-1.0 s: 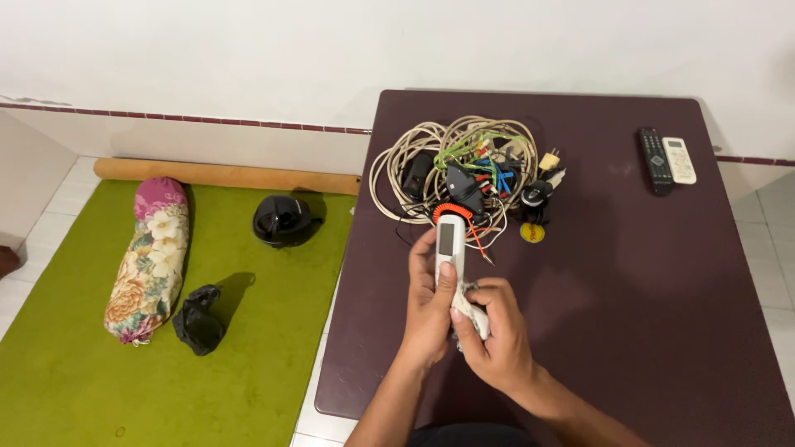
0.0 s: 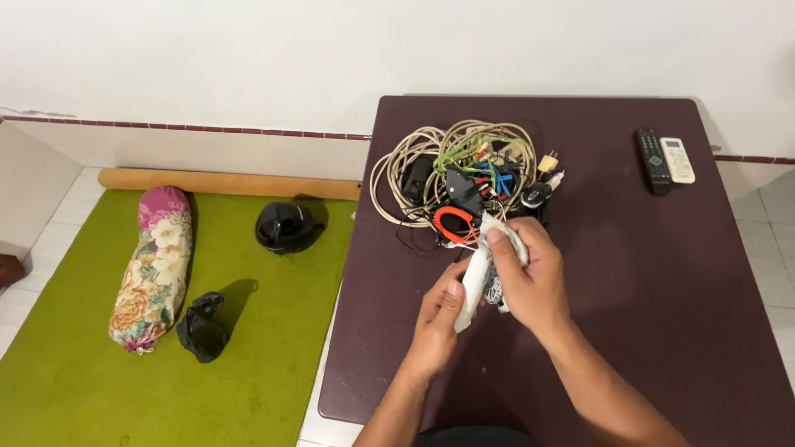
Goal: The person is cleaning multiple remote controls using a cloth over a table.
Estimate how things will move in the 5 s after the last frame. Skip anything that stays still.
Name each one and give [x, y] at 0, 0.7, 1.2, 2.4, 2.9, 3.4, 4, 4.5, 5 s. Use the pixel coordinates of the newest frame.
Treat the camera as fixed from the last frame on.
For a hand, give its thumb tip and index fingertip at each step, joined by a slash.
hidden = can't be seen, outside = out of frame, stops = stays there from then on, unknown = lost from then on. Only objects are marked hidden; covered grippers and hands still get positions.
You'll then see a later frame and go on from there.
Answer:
white remote control with display: [473, 283] [462, 288] [467, 281] [469, 278] [466, 279] [453, 275] [425, 251] [429, 253] [432, 257]
white and grey patterned cloth: [503, 255] [478, 259] [497, 249] [500, 258] [490, 255] [467, 248] [461, 281] [468, 288] [469, 294]
left hand: [456, 280]/[482, 260] [448, 275]/[470, 251] [445, 272]/[477, 257] [439, 268]/[474, 255] [446, 265]/[477, 246] [446, 265]/[466, 247] [402, 256]/[432, 230] [402, 253]/[430, 227] [405, 261]/[447, 251]
right hand: [492, 234]/[491, 236] [468, 256]/[479, 244] [478, 239]/[480, 230] [490, 263]/[493, 238] [473, 268]/[479, 243] [458, 276]/[455, 253] [445, 311]/[445, 299] [462, 303]/[465, 291] [457, 302]/[458, 275]

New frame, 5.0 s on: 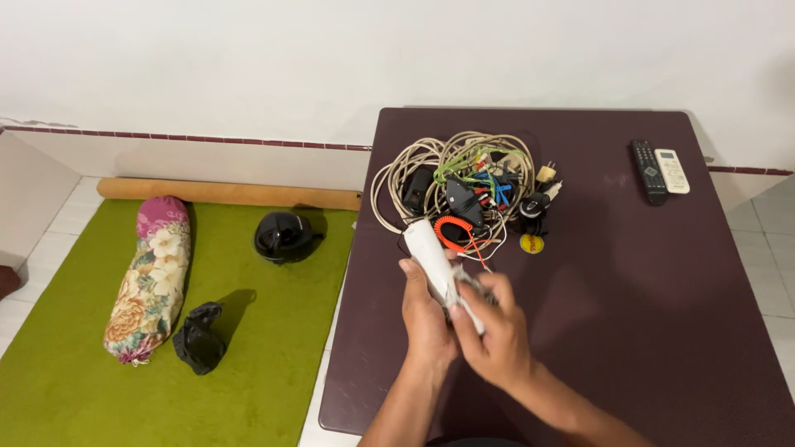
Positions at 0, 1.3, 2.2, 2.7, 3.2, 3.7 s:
white remote control with display: [434, 263] [431, 271] [457, 278] [432, 266] [443, 278] [419, 282]
white and grey patterned cloth: [470, 298] [463, 307] [467, 257] [476, 292] [480, 283] [457, 313]
left hand: [407, 267]/[448, 257] [406, 256]/[431, 235] [443, 265]/[468, 262] [399, 255]/[437, 238] [412, 260]/[449, 242] [390, 269]/[423, 250]
right hand: [457, 307]/[459, 280] [446, 326]/[447, 307] [448, 269]/[438, 246] [457, 302]/[455, 283] [471, 290]/[466, 268] [453, 294]/[462, 293]

